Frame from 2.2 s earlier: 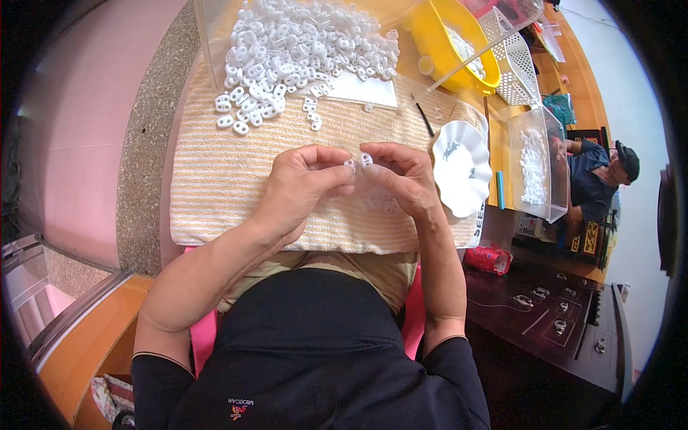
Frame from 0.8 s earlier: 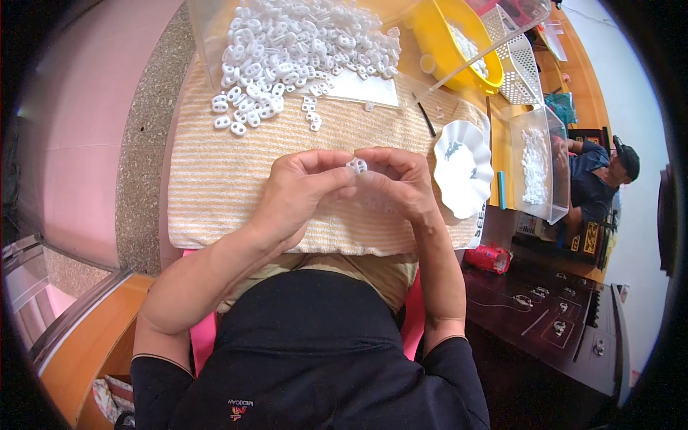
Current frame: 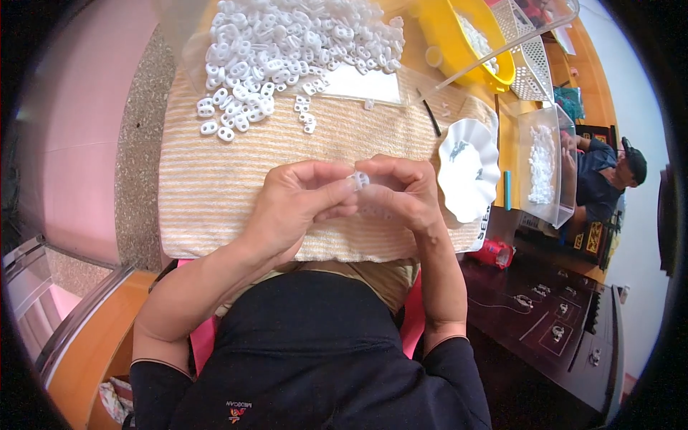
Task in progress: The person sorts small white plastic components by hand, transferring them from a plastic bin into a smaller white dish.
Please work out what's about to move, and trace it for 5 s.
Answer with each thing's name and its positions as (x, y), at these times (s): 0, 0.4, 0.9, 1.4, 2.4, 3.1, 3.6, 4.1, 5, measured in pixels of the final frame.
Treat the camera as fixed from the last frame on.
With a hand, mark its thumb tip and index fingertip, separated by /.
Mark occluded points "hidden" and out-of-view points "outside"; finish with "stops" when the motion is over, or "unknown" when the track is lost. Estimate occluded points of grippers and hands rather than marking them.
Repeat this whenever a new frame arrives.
white oval cord-lock shell: (362, 180) (362, 185) (362, 188) (366, 187) (366, 186) (363, 196) (368, 185) hidden hidden
left hand: (348, 183)/(352, 175) (349, 187)/(352, 180) (349, 188)/(351, 184) (350, 186)/(351, 182) (351, 183)/(351, 180) (354, 190)/(348, 190) (350, 179)/(346, 182) (354, 177)/(349, 178) (355, 176)/(348, 177)
right hand: (367, 190)/(358, 167) (366, 197)/(358, 174) (363, 202)/(357, 181) (365, 201)/(359, 178) (363, 200)/(359, 178) (358, 207)/(355, 183) (374, 188)/(378, 173) (515, 84)/(521, 73) (417, 213)/(409, 199)

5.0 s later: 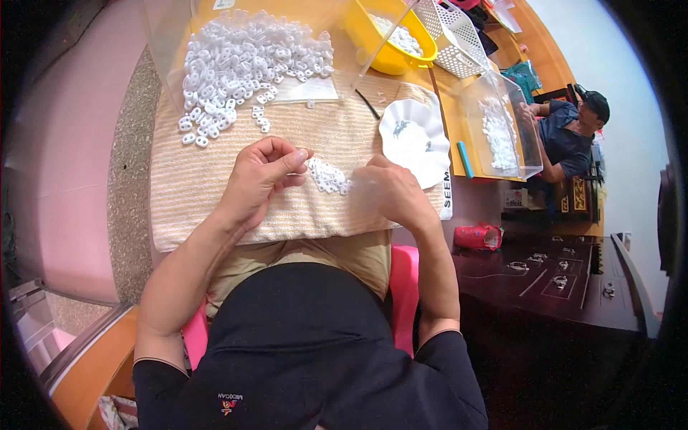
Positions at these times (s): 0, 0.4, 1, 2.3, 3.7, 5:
small white plastic insert: hidden hidden (319, 165) (326, 177) (322, 177) (319, 179)
left hand: (302, 154)/(299, 157) (309, 164)/(305, 167) (317, 175)/(321, 169) (320, 182)/(321, 177) stops
right hand: (373, 187)/(363, 178) (366, 190)/(362, 180) (326, 175)/(328, 165) (407, 135)/(403, 127) (339, 174)/(333, 169) (326, 180)/(326, 180)

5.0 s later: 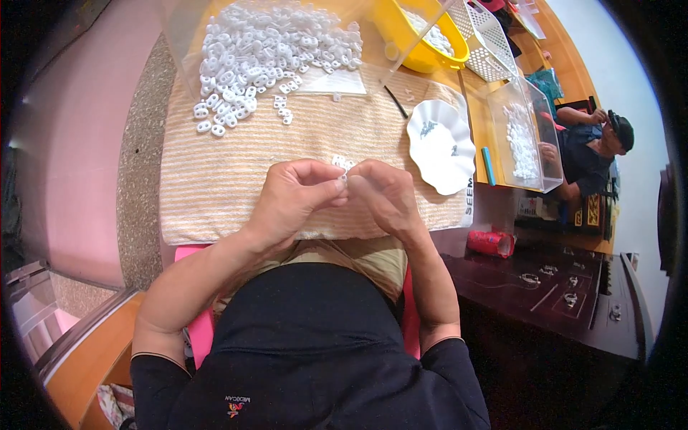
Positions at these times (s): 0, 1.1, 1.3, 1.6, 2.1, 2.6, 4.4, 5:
small white plastic insert: (343, 178) (338, 162) (337, 159) (334, 158) (320, 143) (317, 142) (320, 146) (321, 147)
tiny metal spring: (347, 176) hidden hidden hidden (329, 138) (325, 137) hidden hidden
white oval cord-lock shell: hidden hidden hidden hidden hidden (324, 77) (353, 127) (360, 132)
right hand: (350, 180)/(349, 180) (316, 107)/(311, 95) (307, 96)/(302, 86) (308, 96)/(305, 88) (332, 95)/(331, 90) (328, 78)/(329, 75) (361, 133)/(357, 126) (364, 137)/(364, 127)

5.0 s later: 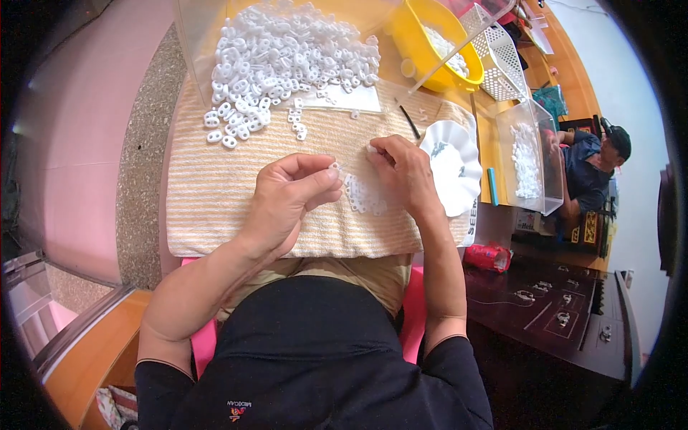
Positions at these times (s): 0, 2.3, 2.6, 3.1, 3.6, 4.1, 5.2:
white oval cord-lock shell: (372, 149) (357, 166) (355, 164) (352, 167) (352, 169) (351, 171) (346, 175)
right hand: (376, 155)/(376, 145) (358, 174)/(351, 154) (357, 173)/(348, 162) (356, 180)/(346, 158) (357, 181)/(345, 160) (357, 182)/(346, 161) (349, 183)/(338, 165)

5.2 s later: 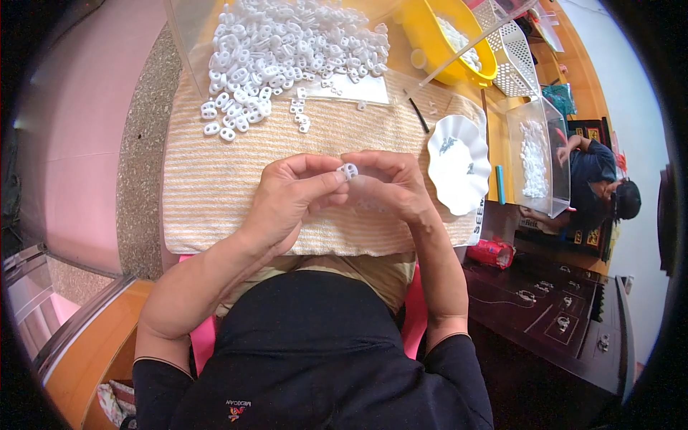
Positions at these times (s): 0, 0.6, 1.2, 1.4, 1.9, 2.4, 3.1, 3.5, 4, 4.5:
small white plastic insert: (344, 172) (350, 172) (355, 184) hidden hidden hidden hidden hidden hidden hidden
white oval cord-lock shell: (351, 171) (359, 171) (361, 184) (358, 186) (444, 126) hidden hidden hidden hidden hidden
left hand: (338, 175)/(341, 168) (344, 176)/(343, 168) (352, 187)/(344, 187) (351, 189)/(343, 189) (342, 170)/(340, 172) (341, 166)/(336, 166) (340, 164)/(335, 164) (342, 166)/(336, 166) (344, 169)/(337, 168) (345, 171)/(338, 170)
right hand: (354, 179)/(343, 159) (362, 181)/(349, 158) (359, 195)/(348, 171) (356, 201)/(348, 180) (457, 119)/(457, 112) (482, 74)/(488, 68) (433, 166)/(434, 158) (384, 196)/(385, 186) (385, 197)/(385, 196) (377, 200)/(383, 197)

